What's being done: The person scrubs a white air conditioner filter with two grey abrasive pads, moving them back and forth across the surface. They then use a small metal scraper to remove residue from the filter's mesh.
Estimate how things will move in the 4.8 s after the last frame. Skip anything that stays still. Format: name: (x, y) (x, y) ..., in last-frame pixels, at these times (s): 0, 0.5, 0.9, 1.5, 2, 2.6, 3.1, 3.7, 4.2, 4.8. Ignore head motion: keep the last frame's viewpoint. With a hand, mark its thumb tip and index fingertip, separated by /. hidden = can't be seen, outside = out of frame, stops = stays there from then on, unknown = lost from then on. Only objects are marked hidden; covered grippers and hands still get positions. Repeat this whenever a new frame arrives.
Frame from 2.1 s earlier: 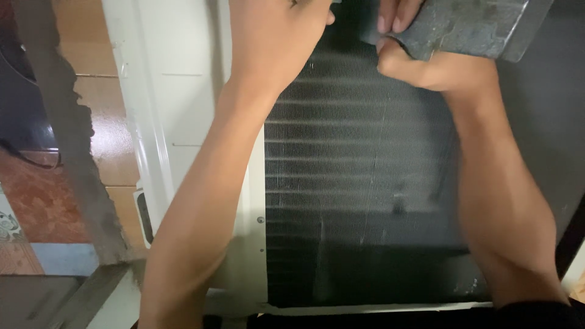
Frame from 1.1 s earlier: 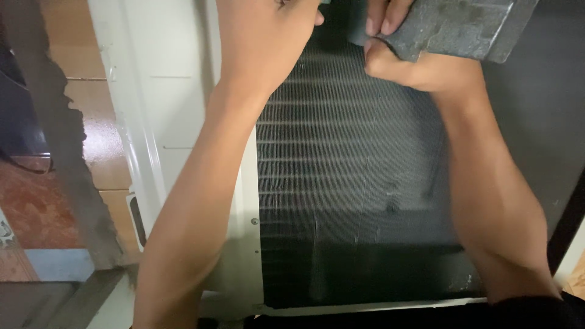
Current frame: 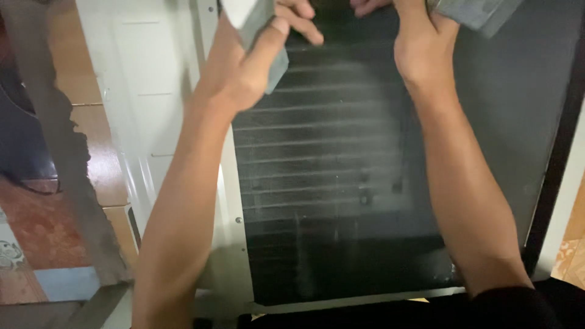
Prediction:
metal scraper with white tape wrap: (259, 27) (238, 16) (287, 46) (446, 174) (461, 177) (468, 177) (468, 173) stops
plain grey metal scraper: (471, 11) (367, 230) (502, 279) (538, 256) (495, 279) (500, 285) (496, 282) stops
left hand: (282, 22)/(309, 37) outside (318, 44)/(324, 19) (480, 183)/(481, 186) (502, 188)/(500, 190) (518, 186)/(513, 192) stops
right hand: outside/(375, 2) (345, 228)/(337, 231) (509, 270)/(464, 254) (514, 245)/(513, 225) (475, 266)/(485, 259) (476, 266)/(488, 259) (474, 266)/(488, 258) (474, 267)/(487, 259) (471, 259)/(480, 259) (472, 264)/(486, 258)

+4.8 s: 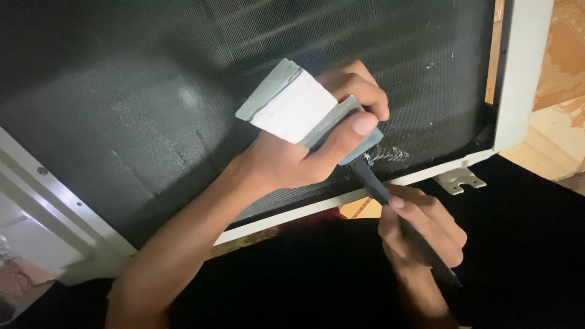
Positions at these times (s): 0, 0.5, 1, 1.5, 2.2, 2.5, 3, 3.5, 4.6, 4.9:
metal scraper with white tape wrap: (307, 113) (309, 110) (308, 110) (309, 109) (304, 105) (301, 109) (300, 108) (294, 113) (285, 116) (289, 117)
plain grey metal scraper: (404, 223) (402, 222) (402, 222) (398, 221) (429, 218) (415, 210) (383, 221) (368, 227) (368, 223) (366, 222)
left hand: (372, 121)/(377, 125) (371, 120)/(377, 124) (369, 120)/(376, 124) (371, 119)/(375, 123) (366, 113)/(374, 115) (364, 112)/(371, 114) (365, 112)/(371, 115) (359, 116)/(368, 117) (343, 114)/(352, 116) (346, 114)/(356, 115)
right hand: (386, 203)/(395, 198) (386, 198)/(394, 196) (384, 198)/(390, 197) (381, 195)/(388, 193) (410, 195)/(421, 187) (400, 192)/(410, 183) (361, 207)/(368, 196) (343, 216)/(346, 206) stops

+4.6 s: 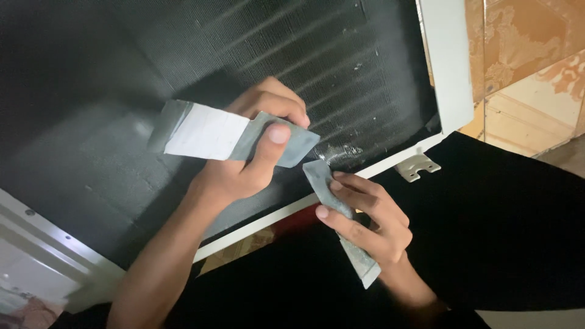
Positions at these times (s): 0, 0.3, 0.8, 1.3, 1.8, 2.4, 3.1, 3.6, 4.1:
metal scraper with white tape wrap: (234, 135) (237, 136) (235, 136) (238, 137) (239, 135) (236, 132) (238, 129) (239, 126) (240, 121)
plain grey metal scraper: (342, 223) (340, 222) (346, 220) (352, 220) (388, 214) (388, 205) (385, 211) (376, 213) (390, 210)
right hand: (318, 219)/(315, 207) (316, 217)/(316, 207) (325, 214)/(324, 198) (331, 217)/(332, 198) (359, 195)/(367, 175) (371, 195)/(378, 175) (367, 197)/(373, 180) (358, 193)/(362, 176) (372, 196)/(380, 173)

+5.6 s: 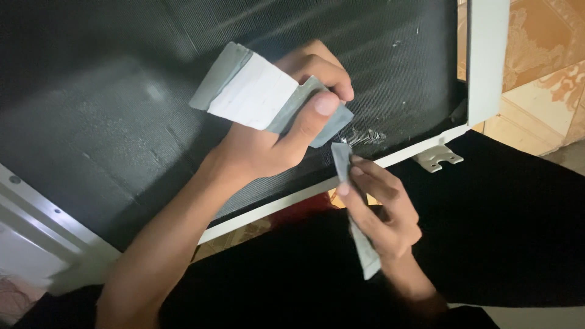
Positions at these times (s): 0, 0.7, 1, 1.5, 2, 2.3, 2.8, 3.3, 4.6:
metal scraper with white tape wrap: (271, 96) (271, 99) (279, 97) (280, 95) (284, 90) (282, 83) (290, 81) (347, 123) (288, 49)
plain grey metal scraper: (356, 210) (393, 210) (403, 201) (392, 202) (364, 197) (359, 194) (503, 205) (504, 100) (454, 54)
left hand: (333, 101)/(344, 102) (333, 101)/(344, 105) (343, 101)/(351, 107) (339, 102)/(349, 105) (337, 95)/(347, 100) (331, 87)/(344, 93) (331, 85)/(348, 79) (376, 130)/(363, 110) (358, 63)/(350, 25)
right hand: (340, 190)/(351, 182) (380, 209)/(382, 210) (384, 189)/(406, 174) (375, 183)/(386, 168) (352, 173)/(355, 168) (352, 179)/(358, 175) (470, 191)/(487, 162) (509, 118)/(465, 98) (430, 86)/(400, 91)

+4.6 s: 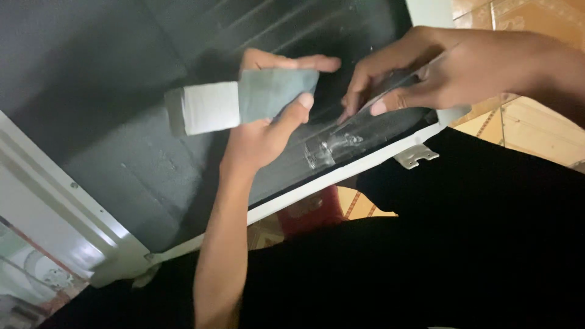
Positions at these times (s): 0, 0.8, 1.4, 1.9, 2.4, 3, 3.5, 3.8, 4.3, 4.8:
metal scraper with white tape wrap: (239, 101) (299, 227) (294, 236) (295, 236) (295, 232) stops
plain grey metal scraper: (398, 84) (307, 114) (282, 166) (301, 169) (329, 149) (325, 164) (321, 165) (323, 168) (320, 179) (320, 181)
left hand: (305, 103)/(286, 77) (315, 170)/(300, 169) (306, 180)/(293, 176) (309, 174)/(294, 183) (306, 174)/(295, 174) (308, 175)/(295, 172) (307, 175)/(296, 172) (307, 174)/(296, 172) stops
right hand: (380, 114)/(357, 118) (345, 118)/(311, 107) (321, 133)/(309, 142) (323, 135)/(307, 141) (342, 126)/(325, 133) (345, 129)/(320, 139) (340, 131)/(315, 138) (343, 132)/(317, 142) (347, 130)/(324, 149) (341, 135)/(322, 152)

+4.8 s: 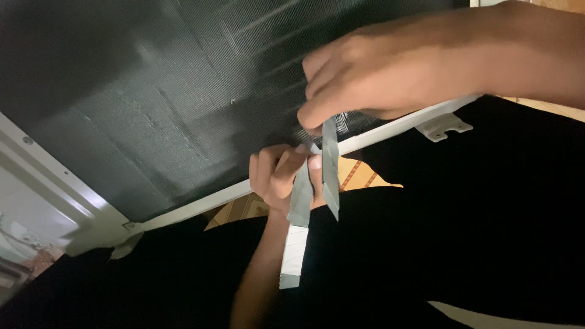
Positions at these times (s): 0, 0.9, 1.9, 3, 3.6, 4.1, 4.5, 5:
plain grey metal scraper: (330, 164) (336, 155) (318, 149) (343, 113) (332, 118) (337, 129) (338, 137) (318, 142)
left hand: (315, 150)/(301, 153) (309, 152)/(299, 150) (315, 152)/(297, 146) (306, 142)/(292, 146) (304, 141)/(290, 144) (304, 142)/(291, 142) (306, 141)/(291, 143) (309, 144)/(298, 143)
right hand: (358, 113)/(335, 132) (349, 114)/(331, 126) (350, 105)/(326, 120) (353, 64)/(325, 93) (341, 74)/(324, 95) (349, 87)/(333, 105) (352, 85)/(334, 107) (344, 87)/(333, 109)

